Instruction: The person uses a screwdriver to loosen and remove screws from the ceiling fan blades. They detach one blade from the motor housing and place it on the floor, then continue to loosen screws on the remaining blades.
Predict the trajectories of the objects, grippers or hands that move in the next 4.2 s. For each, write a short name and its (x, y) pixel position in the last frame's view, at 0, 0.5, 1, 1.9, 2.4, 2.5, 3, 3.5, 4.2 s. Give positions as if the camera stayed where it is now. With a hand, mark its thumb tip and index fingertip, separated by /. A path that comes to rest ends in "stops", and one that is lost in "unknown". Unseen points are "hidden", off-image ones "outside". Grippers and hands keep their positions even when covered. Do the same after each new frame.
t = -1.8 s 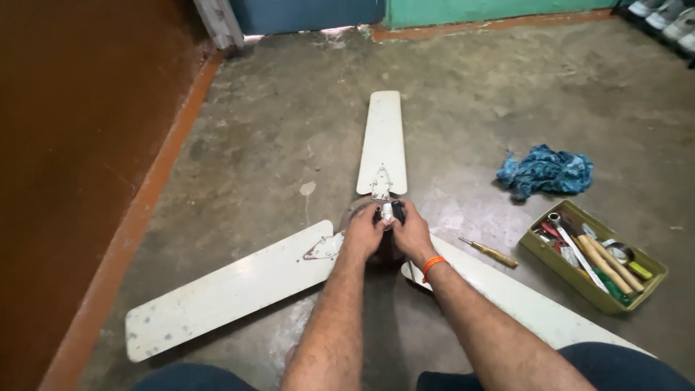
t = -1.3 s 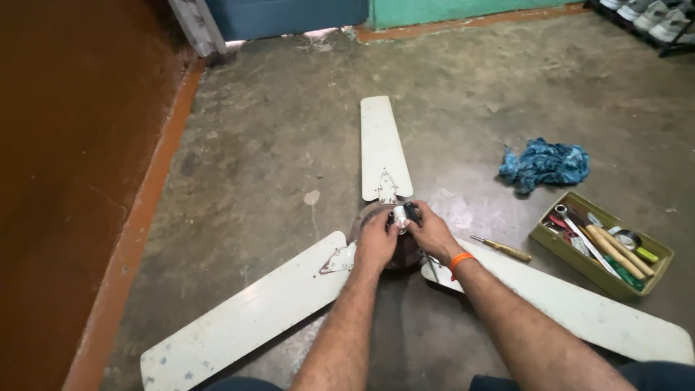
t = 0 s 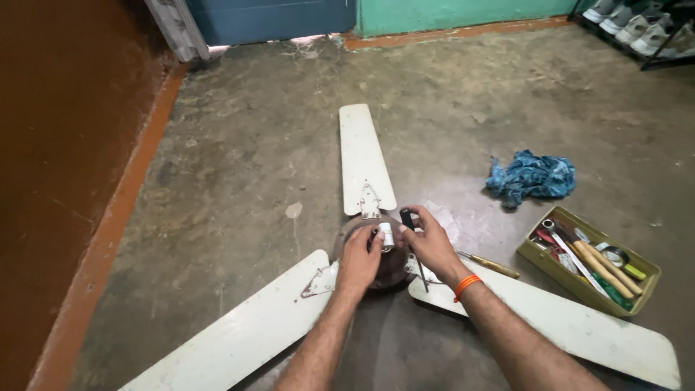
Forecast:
black-handled screwdriver: (412, 235) (422, 217) (427, 215) (419, 226) (419, 229) (420, 233) (417, 234) (418, 237) (423, 239)
left hand: (381, 234)/(375, 226) (394, 259)/(372, 226) (389, 261)/(371, 223) (388, 263)/(372, 225) (391, 266)/(369, 226) (390, 267)/(368, 224) (392, 277)/(368, 230) stops
right hand: (402, 230)/(404, 212) (413, 208)/(423, 192) (420, 206)/(434, 191) (406, 223)/(414, 201) (412, 233)/(416, 210) (411, 235)/(416, 213) (409, 237)/(412, 215) (409, 240)/(413, 221) (416, 239)/(422, 230)

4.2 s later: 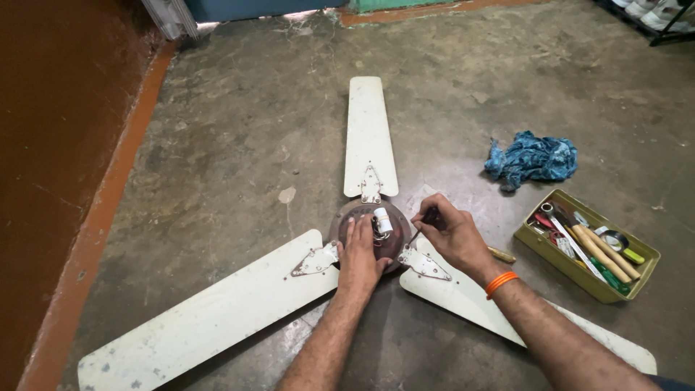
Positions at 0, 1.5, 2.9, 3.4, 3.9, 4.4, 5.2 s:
black-handled screwdriver: (424, 223) (422, 224) (418, 230) (416, 235) (419, 234) (417, 235) (426, 226)
right hand: (417, 223)/(423, 213) (413, 222)/(423, 211) (421, 223)/(426, 226) (419, 238)/(434, 241) (424, 229)/(428, 231) (425, 230)/(429, 232) (421, 229)/(412, 207)

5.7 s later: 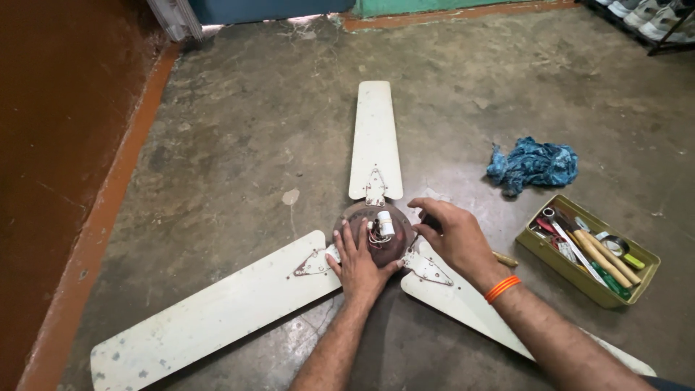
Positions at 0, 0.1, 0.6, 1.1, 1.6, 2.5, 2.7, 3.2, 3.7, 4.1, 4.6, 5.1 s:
right hand: (415, 229)/(413, 202) (417, 229)/(415, 205) (416, 234)/(417, 219) (413, 239)/(422, 217) (417, 232)/(432, 213) (418, 238)/(432, 216) (414, 239)/(428, 216) (412, 237)/(423, 219) (415, 236)/(425, 217) (420, 236)/(428, 211) (420, 235)/(426, 212) (412, 237)/(421, 214)

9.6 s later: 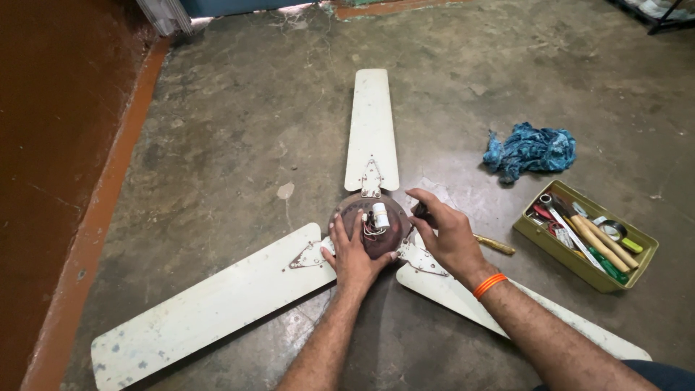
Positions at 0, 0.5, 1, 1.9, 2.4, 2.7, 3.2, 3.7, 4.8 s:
left hand: (396, 259)/(359, 213) (396, 259)/(359, 212) (397, 259)/(360, 213) (397, 259)/(359, 213) (397, 259)/(360, 213) (396, 259)/(359, 213) (397, 259)/(360, 213) (397, 259)/(359, 212) (383, 265)/(344, 216)
right hand: (412, 221)/(411, 190) (406, 224)/(409, 200) (413, 219)/(412, 192) (408, 226)/(406, 205) (412, 222)/(410, 196) (410, 222)/(409, 197) (408, 225)/(407, 199) (405, 224)/(407, 199) (413, 220)/(412, 187)

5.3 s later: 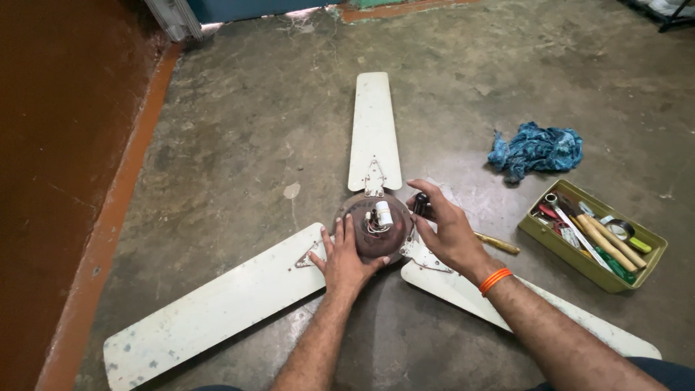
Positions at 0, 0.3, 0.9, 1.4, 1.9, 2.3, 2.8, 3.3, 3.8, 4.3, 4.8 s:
black-handled screwdriver: (418, 212) (417, 212) (420, 211) (423, 212) (423, 211) (423, 209) (429, 201) (429, 223) (445, 245) (455, 239) (465, 234)
left hand: (387, 265)/(347, 217) (388, 265)/(347, 217) (388, 265)/(348, 217) (388, 264)/(347, 216) (389, 262)/(346, 216) (388, 260)/(345, 215) (388, 261)/(354, 214) (394, 257)/(355, 214) stops
right hand: (412, 219)/(411, 185) (413, 219)/(411, 192) (422, 212)/(414, 189) (419, 213)/(412, 196) (413, 209)/(415, 190) (413, 208)/(415, 189) (430, 190)/(435, 159) (415, 222)/(416, 209) (407, 239)/(406, 232) (418, 240)/(417, 240) (433, 221)/(428, 213)

